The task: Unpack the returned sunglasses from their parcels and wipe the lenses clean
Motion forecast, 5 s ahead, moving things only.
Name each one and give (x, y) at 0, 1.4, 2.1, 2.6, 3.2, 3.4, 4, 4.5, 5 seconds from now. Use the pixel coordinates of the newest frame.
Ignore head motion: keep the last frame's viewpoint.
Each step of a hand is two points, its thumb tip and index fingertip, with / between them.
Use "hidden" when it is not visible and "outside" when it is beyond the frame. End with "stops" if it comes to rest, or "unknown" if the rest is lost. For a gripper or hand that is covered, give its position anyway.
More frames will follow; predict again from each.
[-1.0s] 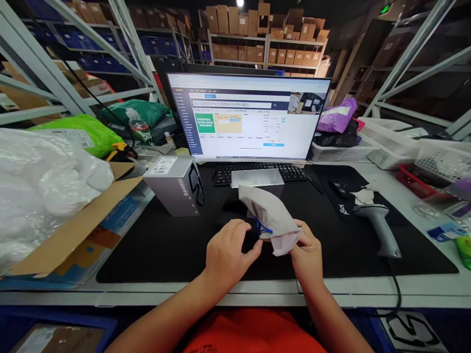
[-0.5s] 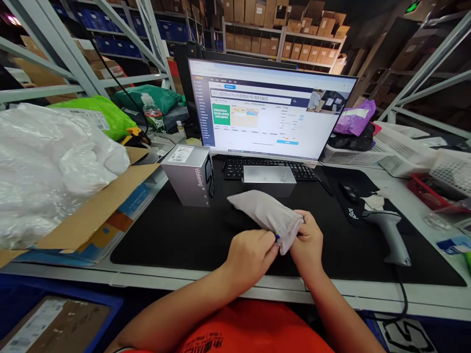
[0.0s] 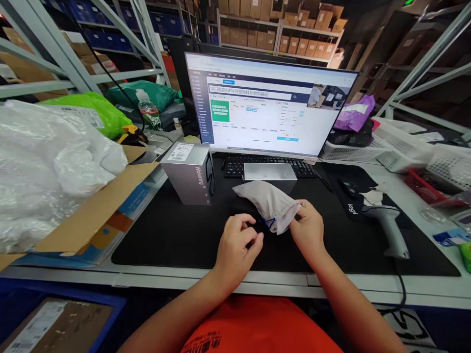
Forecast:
grey cloth pouch with sunglasses: (269, 204) (269, 198) (268, 198) (243, 225) (259, 225) (256, 226) hidden hidden hidden
black zippered glasses case: (254, 222) (254, 222) (255, 227) (257, 235) (260, 236) (257, 238) (274, 225) (281, 226) (243, 199)
left hand: (259, 233)/(254, 242) (253, 190)/(253, 195) (246, 238)/(256, 238) (252, 245)/(255, 237) (240, 247)/(244, 237) (240, 245)/(247, 233) (257, 238)/(261, 211) (258, 239)/(267, 216) (259, 228)/(234, 192)
right hand: (287, 213)/(281, 214) (270, 207)/(270, 175) (265, 205)/(269, 177) (254, 230)/(239, 216) (282, 252)/(274, 224) (269, 265)/(259, 229) (296, 236)/(292, 228) (280, 222)/(290, 232) (269, 210)/(265, 224)

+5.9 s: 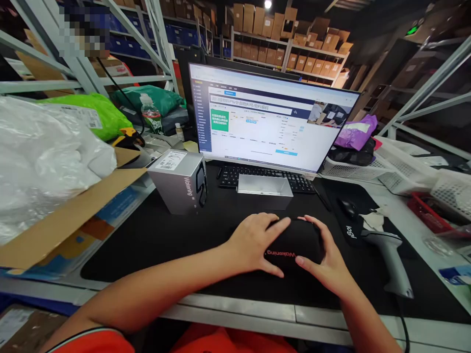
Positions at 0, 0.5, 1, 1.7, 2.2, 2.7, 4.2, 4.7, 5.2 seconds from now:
black zippered glasses case: (292, 247) (370, 249) (317, 240) (265, 231) (253, 233) (239, 204) hidden hidden hidden
silver box tray: (264, 190) (268, 215) (251, 241) (267, 236) (256, 240) (240, 219) hidden hidden hidden
silver box lid with sunglasses print: (179, 181) (179, 181) (179, 181) (179, 181) (177, 189) (403, 219) (264, 246) stops
left hand: (274, 257)/(284, 215) (241, 226)/(241, 232) (239, 260)/(237, 265) (241, 261)/(229, 206) (239, 265)/(230, 215) (215, 236)/(208, 198) (220, 233)/(238, 206) (250, 194)/(249, 182) (245, 193)/(243, 182)
right hand: (299, 259)/(308, 219) (397, 262)/(409, 223) unknown

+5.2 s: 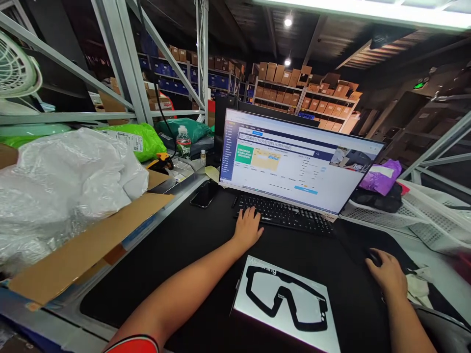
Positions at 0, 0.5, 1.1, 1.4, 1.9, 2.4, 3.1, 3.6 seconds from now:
left hand: (261, 228)/(260, 215) (261, 227)/(258, 213) (256, 216)/(256, 211) (256, 215)/(249, 204) (260, 216)/(250, 202) (259, 215)/(254, 206) (260, 217)/(256, 209) (260, 216)/(256, 209)
right hand: (369, 258)/(371, 250) (369, 258)/(370, 251) (337, 233)/(335, 225) (268, 217)/(270, 207) (267, 213)/(271, 207) (272, 214)/(271, 208) (289, 218)/(288, 215) (373, 253)/(378, 246)

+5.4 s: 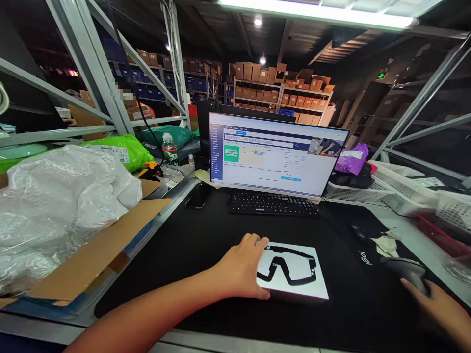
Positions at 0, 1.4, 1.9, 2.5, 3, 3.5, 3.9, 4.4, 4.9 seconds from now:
silver box lid with sunglasses print: (290, 271) (258, 246) (282, 262) (269, 256) stops
grey barcode scanner: (411, 275) (412, 261) hidden hidden hidden hidden (433, 277) stops
left hand: (267, 300)/(269, 242) (237, 266)/(238, 223) (261, 291)/(265, 237) (250, 222)/(246, 211) (255, 220)/(252, 206) (253, 220)/(248, 206) stops
right hand: (405, 277)/(410, 279) (395, 261)/(396, 268) unknown

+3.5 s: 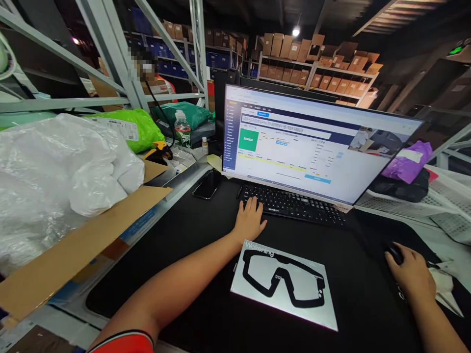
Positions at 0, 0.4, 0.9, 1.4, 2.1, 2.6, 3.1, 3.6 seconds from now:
black computer mouse: (395, 254) (398, 250) (399, 251) (404, 251) (406, 252) (408, 252) (404, 251) (405, 262)
right hand: (386, 248)/(390, 242) (387, 249)/(392, 242) (387, 248)/(391, 242) (390, 250)/(397, 242) (392, 251)/(397, 242) (392, 250)/(398, 242) (389, 250)/(396, 242) (392, 251)/(401, 238)

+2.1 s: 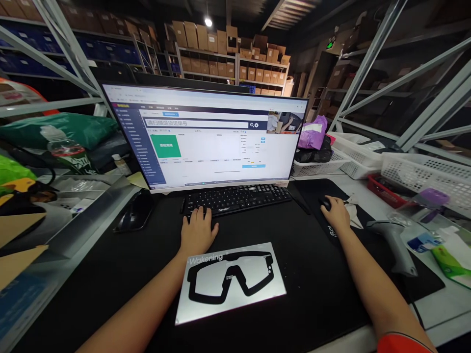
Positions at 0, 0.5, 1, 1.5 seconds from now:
black computer mouse: (326, 204) (327, 203) (327, 207) (312, 237)

